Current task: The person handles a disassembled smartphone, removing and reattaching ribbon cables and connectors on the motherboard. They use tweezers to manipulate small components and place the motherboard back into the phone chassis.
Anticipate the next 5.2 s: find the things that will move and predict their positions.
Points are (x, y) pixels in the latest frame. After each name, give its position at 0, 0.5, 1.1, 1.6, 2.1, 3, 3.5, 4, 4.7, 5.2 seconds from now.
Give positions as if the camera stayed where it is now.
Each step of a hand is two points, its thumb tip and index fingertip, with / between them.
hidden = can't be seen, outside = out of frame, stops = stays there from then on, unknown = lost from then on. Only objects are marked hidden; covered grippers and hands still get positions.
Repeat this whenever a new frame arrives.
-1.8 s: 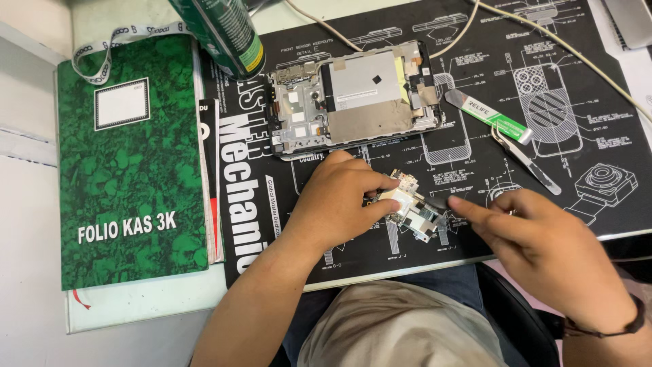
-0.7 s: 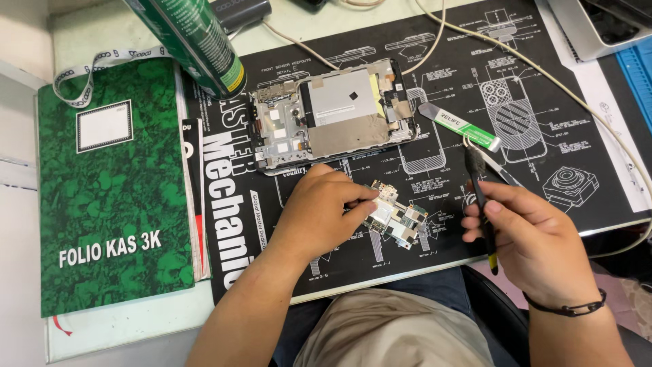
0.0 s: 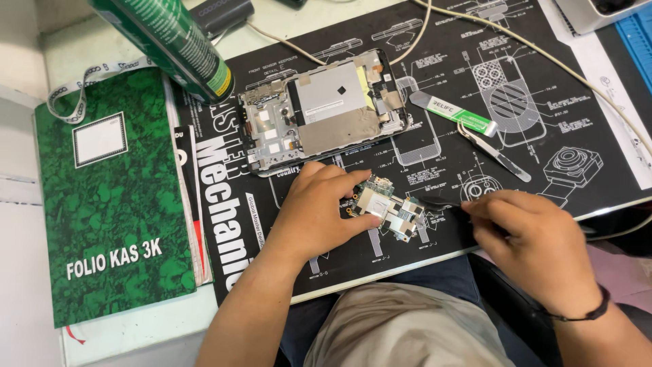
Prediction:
small green motherboard: (388, 208) (385, 217) (378, 222) (375, 197) (373, 194) (374, 195) (373, 195) (374, 195) (373, 197) (374, 201)
black and yellow toothbrush: (469, 211) (455, 215) (471, 208) (477, 202) (463, 207) (450, 194) (440, 190) (425, 212) (401, 261) (388, 270)
left hand: (376, 223)/(369, 174) (369, 230)/(372, 183) (358, 254)/(371, 209) (379, 233)/(364, 181) (360, 223)/(358, 155) (362, 222)/(363, 167) (362, 223)/(362, 171) (353, 207)/(358, 177) stops
right hand: (475, 223)/(473, 212) (454, 228)/(451, 213) (464, 212)/(464, 197) (477, 215)/(478, 188) (467, 225)/(459, 194) (464, 210)/(444, 190) (453, 208)/(446, 206) (441, 237)/(427, 227) (420, 272)/(387, 253) (403, 271)/(388, 269)

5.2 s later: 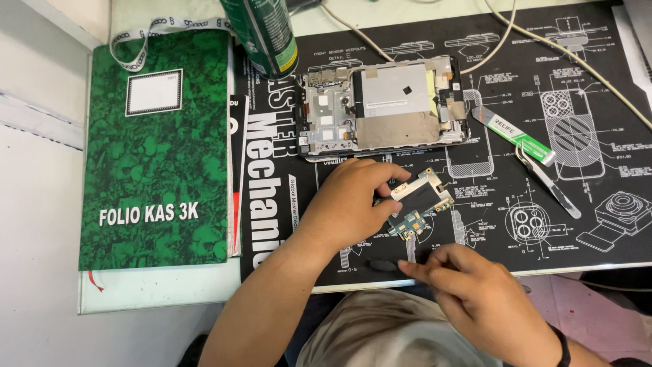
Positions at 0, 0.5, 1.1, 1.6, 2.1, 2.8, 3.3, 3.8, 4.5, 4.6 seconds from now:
small green motherboard: (419, 202) (417, 204) (420, 225) (423, 211) (424, 195) (422, 196) (420, 198) (423, 202) (427, 188) (427, 190)
black and yellow toothbrush: (418, 274) (473, 248) (472, 231) (522, 222) (465, 243) (506, 202) (460, 199) (561, 192) (535, 218) (517, 229)
left hand: (396, 206)/(406, 178) (406, 205)/(409, 181) (419, 204)/(423, 170) (411, 239)/(421, 187) (422, 235)/(411, 182) (421, 235)/(415, 167) (423, 236)/(417, 170) (417, 237)/(421, 173) (416, 230)/(421, 176) (416, 216)/(417, 177)
right hand: (433, 278)/(419, 273) (454, 251)/(458, 234) (461, 234)/(452, 207) (509, 232)/(513, 192) (467, 262)/(449, 228) (509, 218)/(498, 198) (471, 217)/(452, 193) (541, 196)/(548, 166) (514, 220)/(516, 193) (499, 234)/(492, 210)

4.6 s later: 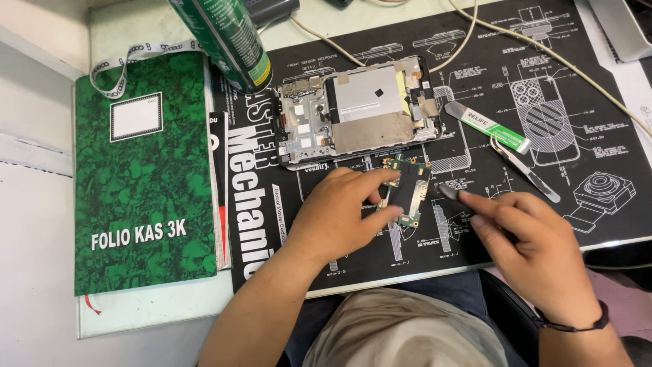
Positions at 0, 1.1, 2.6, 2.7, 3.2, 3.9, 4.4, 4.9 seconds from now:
small green motherboard: (403, 191) (404, 191) (383, 202) (386, 205) (406, 194) (362, 154) (356, 110) (352, 115)
black and yellow toothbrush: (491, 221) (412, 288) (581, 173) stops
left hand: (395, 217)/(393, 179) (387, 198)/(387, 174) (375, 177)/(373, 164) (367, 185)/(378, 165) (400, 208)/(392, 200) (374, 163)/(369, 149) (285, 115)/(296, 130) (323, 129)/(299, 128)
right hand: (478, 227)/(469, 204) (431, 296)/(396, 286) (399, 236)/(393, 164) (400, 241)/(395, 164) (440, 212)/(413, 191) (372, 198)/(398, 119) (387, 144)/(367, 72) (399, 123)/(382, 62)

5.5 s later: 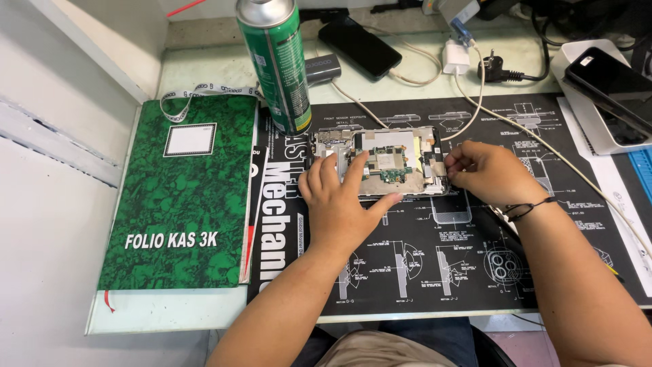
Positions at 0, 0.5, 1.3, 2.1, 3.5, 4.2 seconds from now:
small green motherboard: (385, 163) (385, 163) (385, 163) (397, 195) (393, 250) (393, 250)
open phone chassis: (379, 163) (378, 162) (383, 156) (392, 191) (390, 251) (390, 251)
left hand: (400, 196)/(365, 150) (393, 187)/(361, 156) (389, 198)/(361, 160) (295, 141)/(290, 145) (355, 169)/(349, 173) (362, 180)/(360, 174)
right hand: (455, 177)/(448, 167) (456, 178)/(446, 163) (443, 151)/(450, 155) (473, 189)/(471, 180) (415, 188)/(408, 177) (416, 184)/(410, 174)

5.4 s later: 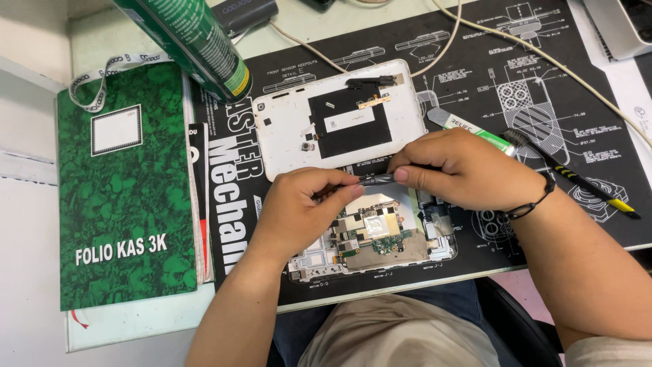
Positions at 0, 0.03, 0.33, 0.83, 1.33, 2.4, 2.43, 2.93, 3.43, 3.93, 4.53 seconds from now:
slim precision screwdriver: (392, 178) (392, 178) (398, 172) (417, 128) (419, 123) (477, 167) (482, 170) (474, 155) (467, 158) (451, 160) (461, 156)
left hand: (358, 193)/(355, 182) (358, 192)/(355, 183) (339, 185)/(341, 181) (284, 121)/(281, 120) (285, 114)/(277, 94) (347, 203)/(340, 172) (348, 204)/(343, 172) (349, 204)/(346, 175) stops
right hand: (399, 180)/(394, 173) (400, 181)/(394, 174) (411, 168)/(405, 163) (423, 127)/(420, 123) (426, 123)/(424, 119) (480, 177)/(481, 162) (487, 182)/(490, 167) (481, 154)/(490, 145) (470, 152)/(484, 145) (449, 163)/(466, 141) (463, 156)/(469, 124)

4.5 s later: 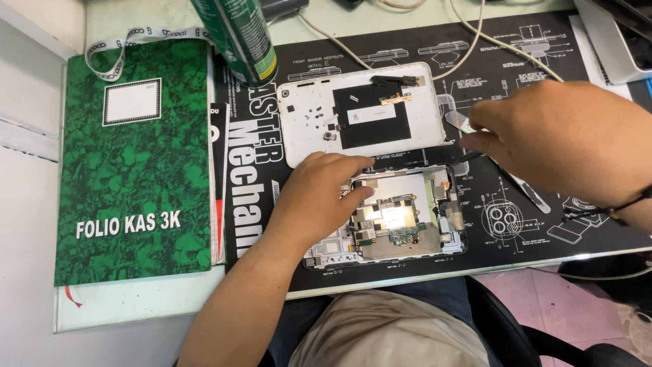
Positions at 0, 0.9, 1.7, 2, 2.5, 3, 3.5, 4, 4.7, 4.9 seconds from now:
slim precision screwdriver: (477, 155) (493, 147) (514, 145) (450, 148) (439, 153) (451, 145) (503, 138) (505, 169) (494, 196) (468, 198)
left hand: (370, 191)/(370, 164) (372, 189)/(371, 163) (377, 187)/(372, 161) (380, 182)/(374, 162) (371, 172)/(367, 163) (318, 138)/(314, 132) (364, 163)/(350, 138) (379, 185)/(366, 157) stops
right hand: (480, 154)/(486, 126) (482, 152)/(479, 124) (510, 155)/(513, 138) (468, 147)/(463, 139) (452, 150)/(448, 144) (459, 146)/(457, 139) (511, 145)/(517, 129) (486, 180)/(494, 162) (484, 204)/(491, 186) (476, 212)/(496, 200)

